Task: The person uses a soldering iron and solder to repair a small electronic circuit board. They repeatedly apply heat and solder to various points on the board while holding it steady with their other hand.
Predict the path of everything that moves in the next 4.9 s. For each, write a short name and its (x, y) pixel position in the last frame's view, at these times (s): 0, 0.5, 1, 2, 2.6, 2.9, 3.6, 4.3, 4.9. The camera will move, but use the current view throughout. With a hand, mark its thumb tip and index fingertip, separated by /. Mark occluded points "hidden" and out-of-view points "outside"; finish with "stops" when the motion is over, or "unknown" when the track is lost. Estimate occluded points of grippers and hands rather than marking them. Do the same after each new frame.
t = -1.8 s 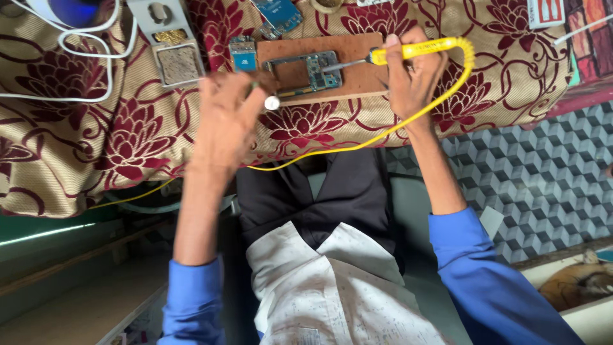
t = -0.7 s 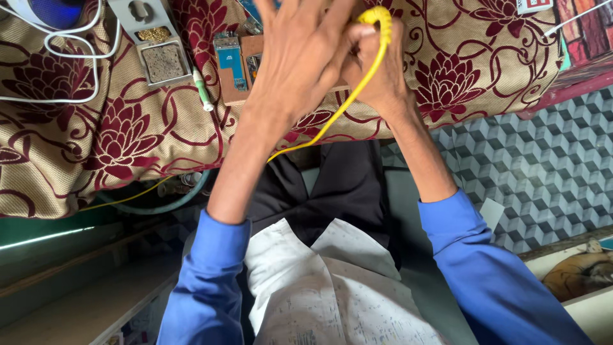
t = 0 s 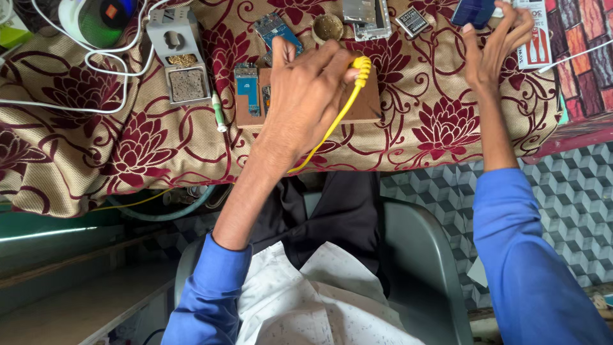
yellow soldering iron: (352, 65) (355, 59) (357, 62) (367, 69) (350, 76) (350, 79) (345, 83) (352, 89) (358, 102)
left hand: (352, 72)/(343, 68) (348, 68)/(347, 62) (350, 69)/(348, 63) (363, 76)/(358, 72) (352, 84)/(348, 78) (353, 84)/(348, 85) (353, 86)/(347, 84) (356, 91)/(353, 86) (353, 104)/(360, 93)
right hand: (462, 35)/(494, 12) (469, 38)/(508, 8) (458, 39)/(477, 20) (457, 42)/(494, 18) (464, 46)/(497, 18) (470, 42)/(505, 15) (459, 41)/(481, 24) (482, 38)/(528, 19) (466, 42)/(510, 10)

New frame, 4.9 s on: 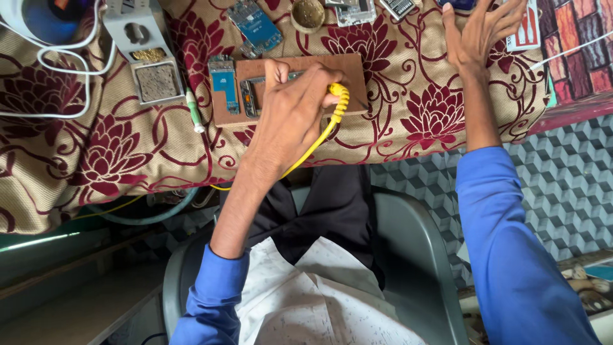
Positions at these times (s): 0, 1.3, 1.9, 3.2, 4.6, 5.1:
yellow soldering iron: (335, 90) (318, 137) (329, 133) (404, 49) (354, 16) (404, 64)
green screwdriver with white cap: (193, 111) (193, 111) (193, 111) (193, 111) (189, 97) (178, 105)
left hand: (330, 93)/(337, 80) (325, 139)/(326, 123) (339, 151)/(343, 138) (248, 143)/(208, 111) (204, 117)/(188, 115) (179, 107)/(169, 109)
right hand: (448, 16)/outside (440, 20)/outside (450, 17)/outside (433, 58)/(416, 41) (363, 14)/(354, 7) (435, 61)/(407, 64)

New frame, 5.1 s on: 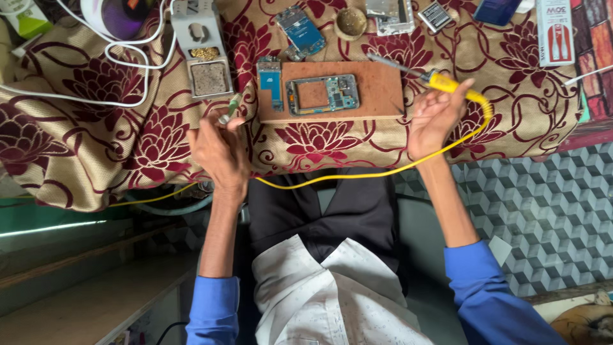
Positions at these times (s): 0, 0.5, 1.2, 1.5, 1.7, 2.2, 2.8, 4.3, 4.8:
yellow soldering iron: (441, 82) (431, 91) (420, 97) (420, 99) (422, 101) (422, 99) (426, 101) (418, 98) (408, 95)
green screwdriver with white cap: (231, 109) (241, 120) (280, 112) (280, 109) (277, 110) (275, 117) stops
left hand: (232, 111)/(222, 113) (258, 118)/(246, 114) (285, 114)/(282, 104) (284, 110)/(284, 106) (282, 111)/(282, 109) (286, 114)/(281, 116) (290, 114)/(286, 114) (289, 116)/(283, 112) (289, 118)/(283, 110)
right hand: (472, 81)/(443, 83) (467, 90)/(437, 89) (458, 93)/(427, 92) (458, 101)/(428, 95) (459, 100)/(430, 97) (460, 100)/(430, 94) (465, 93)/(436, 95) (457, 88)/(432, 93) (445, 81)/(422, 90)

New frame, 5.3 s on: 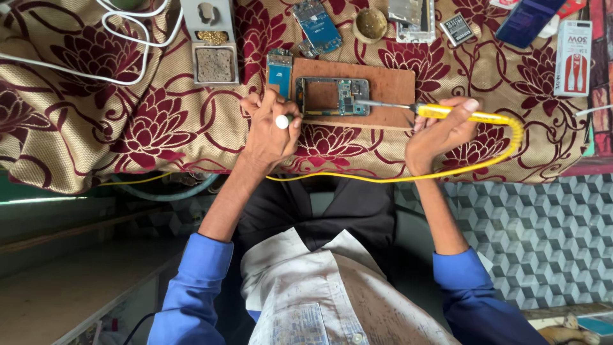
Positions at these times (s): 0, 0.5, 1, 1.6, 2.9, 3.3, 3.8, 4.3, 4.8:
right hand: (475, 103)/(446, 105) (464, 99)/(437, 104) (462, 97)/(436, 104) (460, 97)/(435, 103) (458, 88)/(434, 102) (454, 87)/(431, 103) (471, 90)/(440, 102) (466, 93)/(438, 104) (458, 89)/(434, 105)

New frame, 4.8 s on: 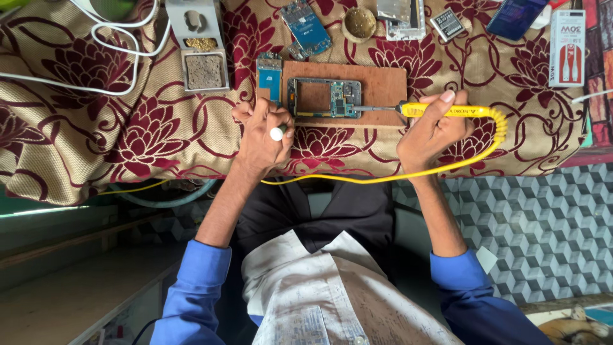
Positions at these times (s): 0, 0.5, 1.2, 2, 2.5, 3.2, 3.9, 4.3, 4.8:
yellow soldering iron: (413, 110) (409, 94) (413, 95) (422, 97) (425, 93) (422, 88) (406, 91) (403, 91) (401, 87)
right hand: (448, 89)/(426, 105) (418, 80)/(419, 90) (403, 86)/(412, 99) (414, 86)/(421, 101) (419, 81)/(427, 93) (445, 77)/(436, 89) (418, 80)/(416, 90) (414, 81)/(411, 92) (411, 79)/(410, 90)

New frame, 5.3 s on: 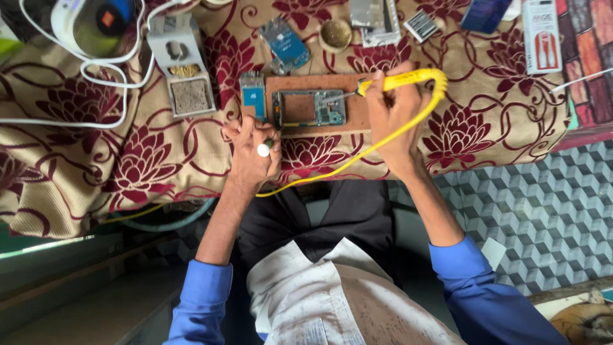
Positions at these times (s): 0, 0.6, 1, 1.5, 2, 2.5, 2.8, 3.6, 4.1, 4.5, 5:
yellow soldering iron: (375, 86) (375, 87) (369, 65) (364, 93) (414, 126) (398, 139) (393, 141) (401, 111) (392, 116) stops
right hand: (376, 74)/(381, 83) (372, 78)/(377, 82) (361, 60)/(371, 68) (353, 84)/(363, 96) (422, 132)/(420, 120) (401, 145)/(403, 132) (402, 147)/(400, 134) (425, 116)/(408, 106) (415, 118)/(398, 111) (414, 116)/(400, 109) (409, 118)/(397, 113)

